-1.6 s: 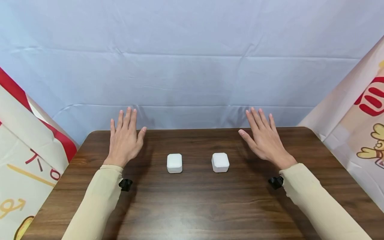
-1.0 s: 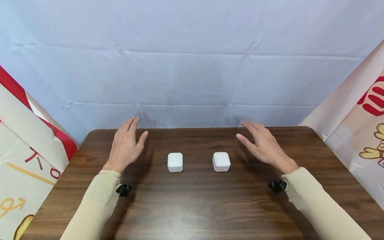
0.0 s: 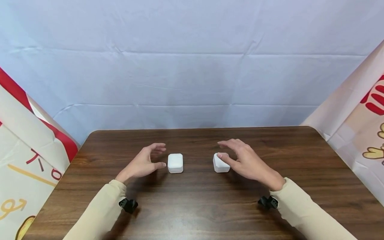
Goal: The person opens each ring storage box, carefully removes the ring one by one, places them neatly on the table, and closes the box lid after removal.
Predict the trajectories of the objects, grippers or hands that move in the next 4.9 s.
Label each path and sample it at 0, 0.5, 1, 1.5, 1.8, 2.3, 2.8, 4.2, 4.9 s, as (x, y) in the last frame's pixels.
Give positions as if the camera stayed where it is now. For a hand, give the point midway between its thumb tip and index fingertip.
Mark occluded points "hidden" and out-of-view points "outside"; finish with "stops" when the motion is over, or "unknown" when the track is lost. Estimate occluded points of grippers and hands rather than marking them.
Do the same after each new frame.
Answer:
left hand: (170, 154) (177, 163) (177, 165) stops
right hand: (222, 150) (213, 155) (202, 159) (193, 159) (188, 159) (183, 161) stops

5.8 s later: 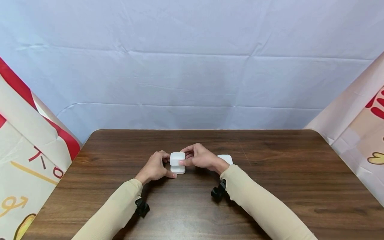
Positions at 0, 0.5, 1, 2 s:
right hand: (183, 160) (183, 157) (183, 155) (185, 151)

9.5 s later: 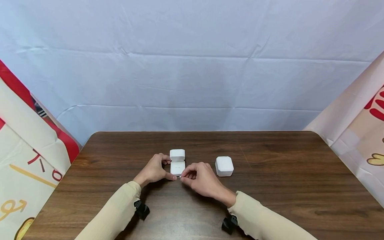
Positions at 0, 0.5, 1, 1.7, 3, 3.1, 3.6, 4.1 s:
silver ring: (180, 177) (179, 181) (178, 184) (176, 187) (177, 193) stops
right hand: (186, 179) (185, 182) (184, 185) (182, 189) (182, 195) stops

